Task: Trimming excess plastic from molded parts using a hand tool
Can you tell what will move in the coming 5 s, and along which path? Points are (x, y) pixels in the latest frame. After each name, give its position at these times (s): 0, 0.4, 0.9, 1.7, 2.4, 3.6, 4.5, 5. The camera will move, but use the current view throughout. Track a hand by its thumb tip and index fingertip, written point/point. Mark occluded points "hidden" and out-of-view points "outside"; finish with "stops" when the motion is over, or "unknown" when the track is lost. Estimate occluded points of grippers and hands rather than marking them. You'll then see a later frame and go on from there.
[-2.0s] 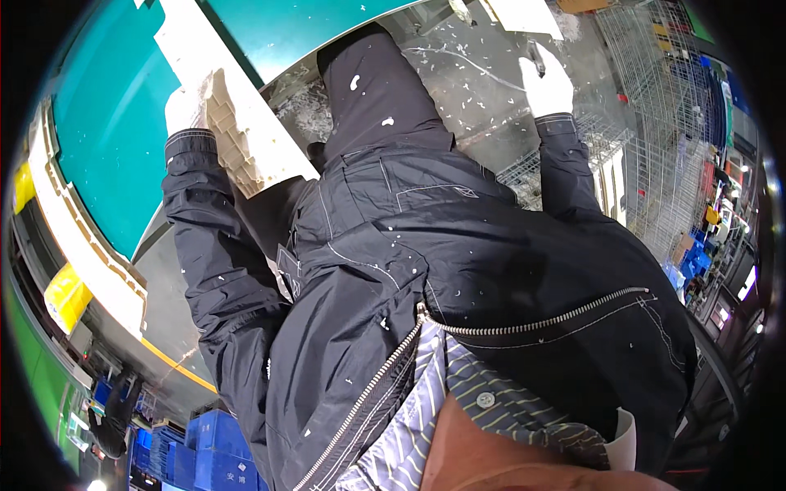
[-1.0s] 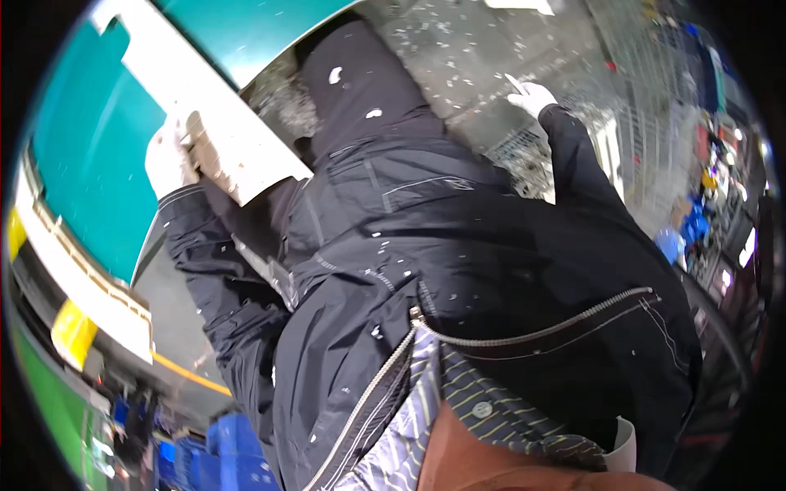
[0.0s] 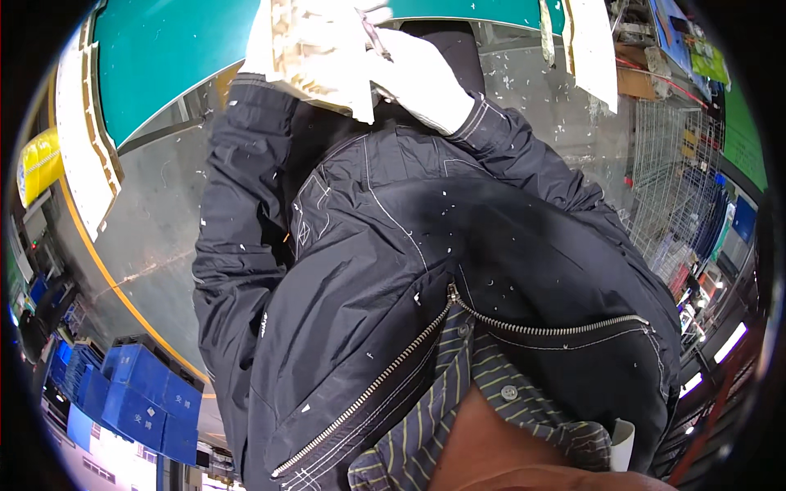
long cream plastic trim panel: (317, 43) (385, 27) (394, 25) (404, 3) (400, 2) outside outside outside
slim metal trimming knife: (375, 41) (390, 107) (385, 107) (407, 78) (407, 81) (444, 50) (468, 45) (471, 41)
right hand: (364, 67)/(360, 57) (406, 112)/(385, 100) (384, 117)/(372, 101) (412, 97)/(396, 81) (406, 89)/(396, 73) (435, 67)/(428, 56) (476, 63)/(473, 35) (489, 57)/(485, 28)

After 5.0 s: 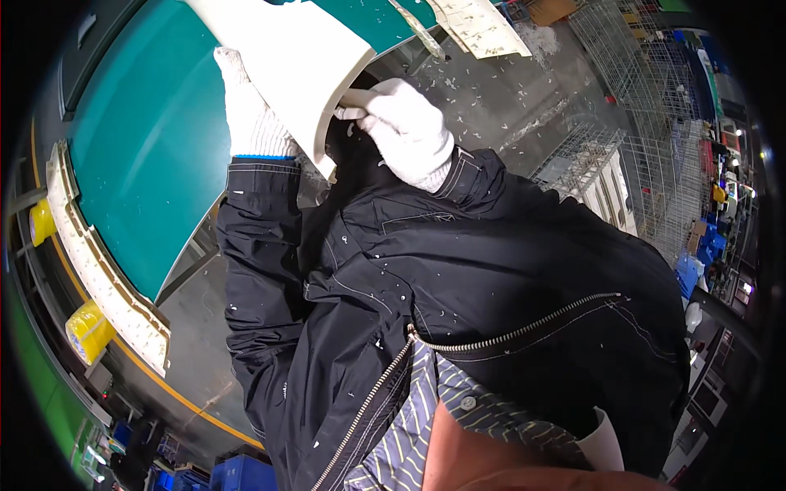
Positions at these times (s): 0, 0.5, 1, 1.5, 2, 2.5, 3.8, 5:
long cream plastic trim panel: (285, 52) (277, 55) (277, 57) (275, 59) (258, 90) (237, 162) (253, 183) (241, 191)
slim metal trimming knife: (350, 108) (358, 92) (350, 106) (358, 94) (336, 107) (298, 213) (264, 161) (232, 118)
left hand: (223, 52)/(273, 33) (222, 57)/(263, 41) (223, 62)/(265, 40) (219, 65)/(262, 43) (213, 94)/(256, 70) (201, 161)/(244, 146) (223, 186)/(265, 174) (241, 235)/(268, 237)
right hand: (372, 110)/(352, 91) (371, 110)/(351, 89) (373, 112)/(354, 89) (379, 105)/(361, 85) (351, 124)/(329, 108) (321, 207)/(294, 205) (285, 164)/(277, 178) (249, 123)/(242, 134)

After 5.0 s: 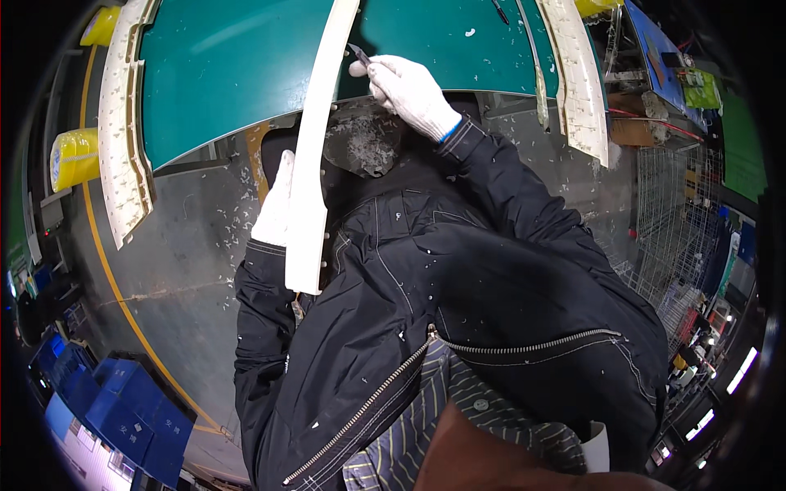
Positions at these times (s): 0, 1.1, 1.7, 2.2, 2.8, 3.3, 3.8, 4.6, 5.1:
long cream plastic trim panel: (314, 123) (308, 160) (323, 166) (326, 172) (331, 165) (328, 162) (295, 194) hidden hidden
slim metal trimming knife: (360, 55) (344, 107) (347, 101) (335, 153) (384, 96) (379, 71) (350, 103) (366, 127) (379, 69)
left hand: (287, 162)/(311, 180) (288, 150)/(311, 183) (302, 164)/(321, 194) (309, 178)/(331, 187) (311, 180)/(322, 168) (336, 143)/(340, 132) (305, 224)/(309, 209) unknown
right hand: (373, 71)/(356, 75) (357, 125)/(348, 132) (353, 114)/(342, 122) (348, 161)/(346, 172) (401, 99)/(392, 108) (393, 79)/(383, 88) (376, 119)/(369, 126) (363, 153)/(363, 161) (372, 142)/(368, 142)

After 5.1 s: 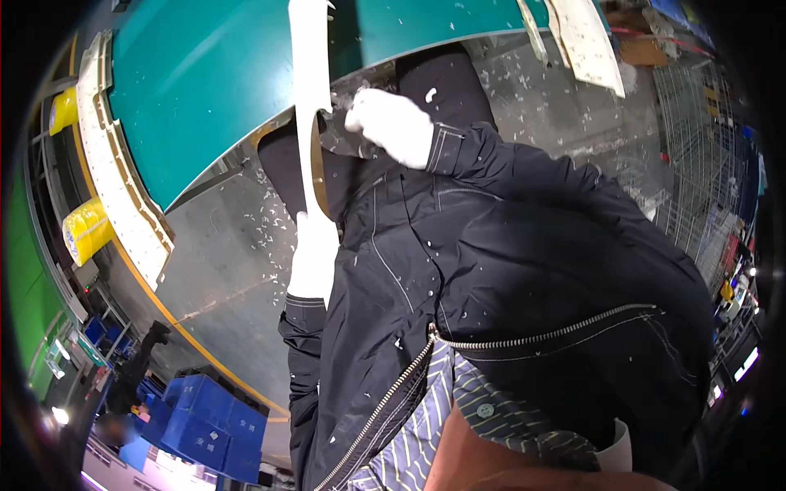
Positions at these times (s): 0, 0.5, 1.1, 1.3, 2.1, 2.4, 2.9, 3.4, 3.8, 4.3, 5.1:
long cream plastic trim panel: hidden hidden (313, 148) (315, 149) (314, 149) (314, 151) (315, 151) (318, 164) (321, 166) (332, 147) (332, 164)
slim metal trimming knife: (347, 48) outside outside outside outside (342, 24) (340, 99) (334, 164) (357, 47) outside (395, 72)
right hand: (360, 127)/(357, 127) (355, 3)/(352, 19) outside/(351, 10) (357, 2)/(351, 15) (352, 5)/(347, 12) (357, 30)/(353, 45) (359, 109)/(354, 110) (359, 173)/(361, 171) (351, 68)/(362, 77) outside (415, 84)/(414, 101)

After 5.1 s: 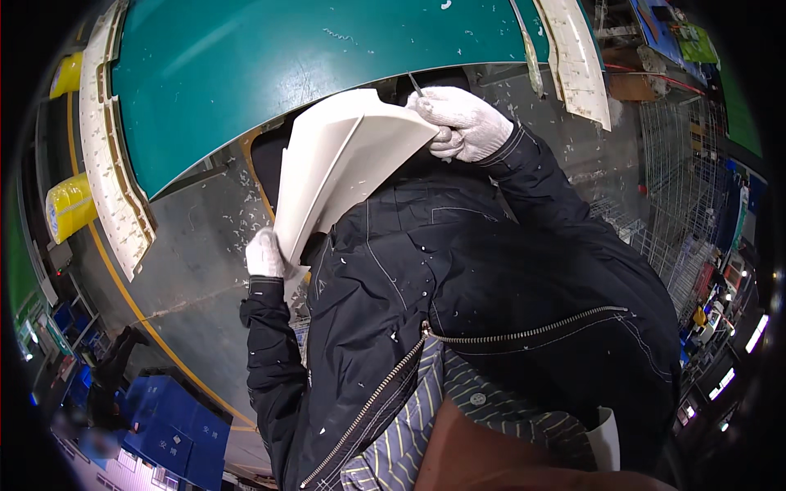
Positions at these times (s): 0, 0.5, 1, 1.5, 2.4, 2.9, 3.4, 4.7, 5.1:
long cream plastic trim panel: (334, 166) (350, 165) (353, 169) (361, 169) (117, 349) (169, 281) (268, 96) outside outside
slim metal trimming knife: (416, 86) (427, 119) (411, 122) (431, 70) (454, 13) stops
left hand: (278, 218)/(285, 226) (308, 185)/(310, 184) (310, 187)/(311, 190) (321, 196)/(311, 204) unknown
right hand: (431, 100)/(427, 116) (437, 113)/(415, 108) (427, 119)/(404, 118) (417, 104)/(398, 98) (334, 89)/(320, 73) (321, 157)/(302, 135) (461, 136)/(458, 139) (561, 33)/(606, 29) (560, 29)/(604, 32)

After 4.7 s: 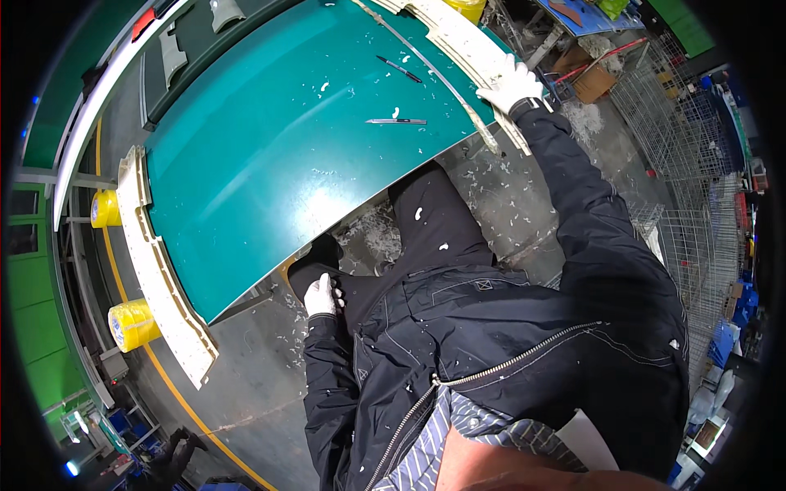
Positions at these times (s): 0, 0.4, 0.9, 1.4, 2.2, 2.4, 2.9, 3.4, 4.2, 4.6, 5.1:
long cream plastic trim panel: (469, 47) (465, 42) (456, 37) (436, 28) stops
long cream plastic trim panel: (225, 12) (225, 12) (225, 12) (225, 12) (225, 12) (225, 12) (225, 12) (225, 12) (225, 12) (223, 19) (177, 67)
long cream plastic trim panel: (172, 54) (172, 54) (172, 54) (172, 54) (172, 54) (172, 54) (172, 54) (172, 54) (172, 54) (172, 54) (165, 85)
left hand: (325, 272)/(332, 281) (326, 274)/(333, 283) (325, 274)/(334, 284) (326, 271)/(335, 279) (327, 270)/(336, 278) (327, 272)/(336, 280) (327, 273)/(337, 281) (269, 240)/(265, 241) (240, 181)/(213, 188) (246, 186)/(218, 192) (241, 191)/(215, 197)
right hand: (485, 86)/(516, 55) (483, 82)/(516, 60) (484, 90)/(512, 49) (487, 88)/(513, 47) (479, 73)/(504, 35) (477, 83)/(504, 43) (471, 74)/(508, 40) (387, 91)/(389, 62) (257, 8)/(251, 20) (243, 10)/(238, 15) (188, 51)/(175, 61)

